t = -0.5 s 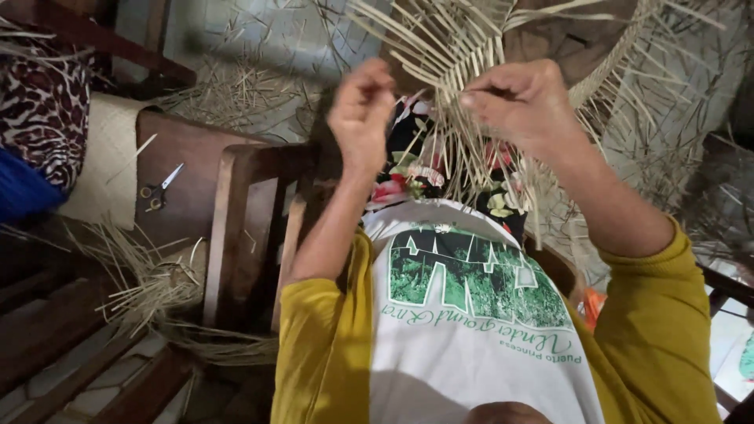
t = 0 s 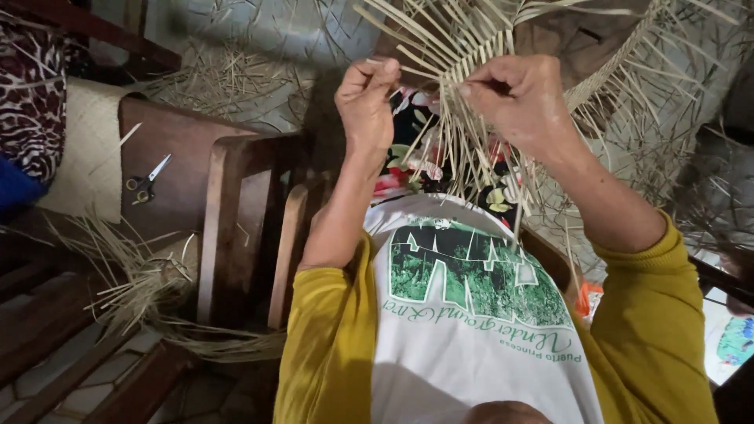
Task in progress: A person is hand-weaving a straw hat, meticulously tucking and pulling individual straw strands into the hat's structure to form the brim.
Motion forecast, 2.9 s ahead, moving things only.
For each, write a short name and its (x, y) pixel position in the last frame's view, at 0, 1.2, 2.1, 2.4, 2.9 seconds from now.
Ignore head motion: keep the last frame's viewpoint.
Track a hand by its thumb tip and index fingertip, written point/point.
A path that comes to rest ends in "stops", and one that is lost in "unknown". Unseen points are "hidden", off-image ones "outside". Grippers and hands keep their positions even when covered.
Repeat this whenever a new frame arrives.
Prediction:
partly woven straw hat: (478, 54) (482, 40) (493, 45) stops
left hand: (390, 69)/(384, 70) (430, 73)/(433, 86) (434, 86)/(432, 87) (431, 87)/(430, 92) (432, 93)/(431, 100)
right hand: (466, 86)/(462, 93) (458, 56)/(465, 71) (594, 29)/(572, 48) (546, 67)/(540, 61) (524, 84)/(523, 66)

